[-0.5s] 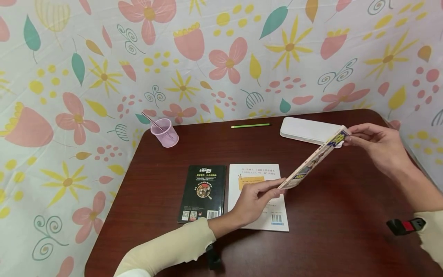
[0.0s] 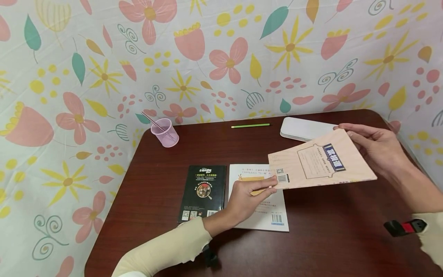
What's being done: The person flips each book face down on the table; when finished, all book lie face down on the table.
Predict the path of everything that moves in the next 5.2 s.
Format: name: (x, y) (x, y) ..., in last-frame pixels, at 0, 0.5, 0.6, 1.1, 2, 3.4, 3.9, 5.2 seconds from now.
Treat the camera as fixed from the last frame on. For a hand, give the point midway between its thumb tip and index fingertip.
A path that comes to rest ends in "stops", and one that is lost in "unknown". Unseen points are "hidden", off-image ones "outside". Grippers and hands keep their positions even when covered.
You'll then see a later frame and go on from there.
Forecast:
peach book with blue title: (320, 162) (315, 173) (314, 176) (312, 184) (308, 187) (310, 186) (309, 187) (313, 193)
left hand: (285, 187) (289, 201) (291, 207) (299, 217) (298, 215) (294, 194) (287, 186) (292, 204)
right hand: (350, 129) (337, 139) (335, 143) (331, 149) (325, 153) (328, 165) (341, 180) (347, 177)

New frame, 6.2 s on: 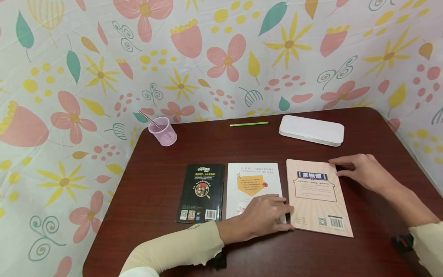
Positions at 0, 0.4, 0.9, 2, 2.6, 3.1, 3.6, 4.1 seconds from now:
left hand: (301, 219) (302, 221) (302, 222) (227, 184) (217, 190) (218, 192) unknown
right hand: (339, 168) (337, 167) (336, 166) (310, 193) (311, 195) (307, 197) (303, 197) (302, 194)

